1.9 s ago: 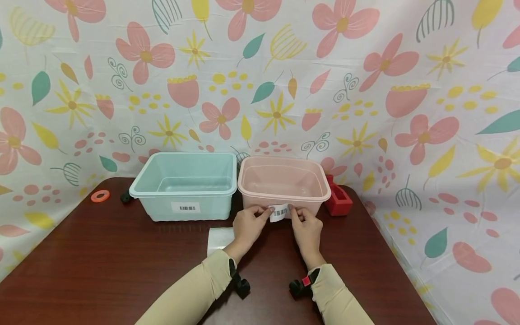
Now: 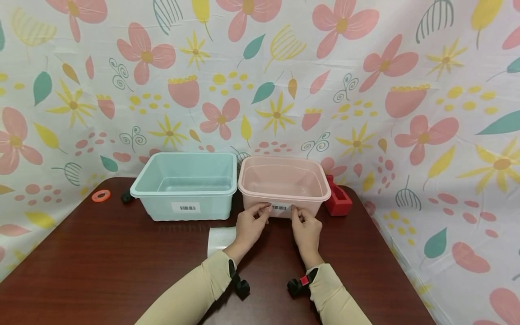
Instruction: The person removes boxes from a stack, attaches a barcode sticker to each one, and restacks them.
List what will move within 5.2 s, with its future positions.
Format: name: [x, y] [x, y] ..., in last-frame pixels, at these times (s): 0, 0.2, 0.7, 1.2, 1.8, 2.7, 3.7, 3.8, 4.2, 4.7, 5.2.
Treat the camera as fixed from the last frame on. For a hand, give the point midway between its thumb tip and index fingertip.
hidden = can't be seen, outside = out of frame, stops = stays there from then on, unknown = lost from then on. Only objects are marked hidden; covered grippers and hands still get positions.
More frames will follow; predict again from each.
pink plastic tub: [284, 187] [284, 187] [284, 187] [284, 187] [284, 187] [286, 187] [302, 150] [297, 147] [266, 148] [248, 153] [235, 171]
light blue plastic tub: [187, 186] [187, 186] [187, 186] [187, 186] [187, 186] [190, 186] [205, 187] [209, 187] [230, 196] [236, 204] [236, 203]
white barcode sticker: [279, 209] [279, 209] [279, 208] [279, 209] [279, 208] [279, 208] [286, 177] [281, 176] [255, 181] [240, 182] hidden
left hand: [280, 207] [280, 207] [279, 208] [275, 209] [153, 161] [142, 176] [161, 177] [166, 178] [187, 178] [194, 180] [194, 179]
right hand: [302, 214] [302, 214] [302, 214] [305, 215] [311, 188] [326, 178] [352, 145] [348, 140] [321, 136] [303, 142] [284, 162]

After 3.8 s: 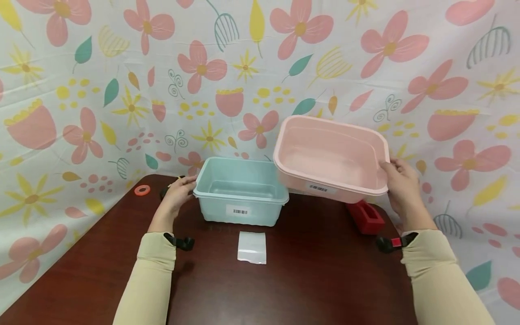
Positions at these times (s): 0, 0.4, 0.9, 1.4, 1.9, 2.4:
pink plastic tub: [331, 160] [300, 158] [282, 162] [266, 178] stops
light blue plastic tub: [242, 191] [261, 202] [266, 210] stops
white barcode sticker: [318, 188] [294, 191] [277, 190] hidden hidden hidden
left hand: [205, 179] [224, 181] [231, 183] stops
right hand: [388, 158] [361, 152] [340, 156] [317, 174] [316, 181] [315, 181]

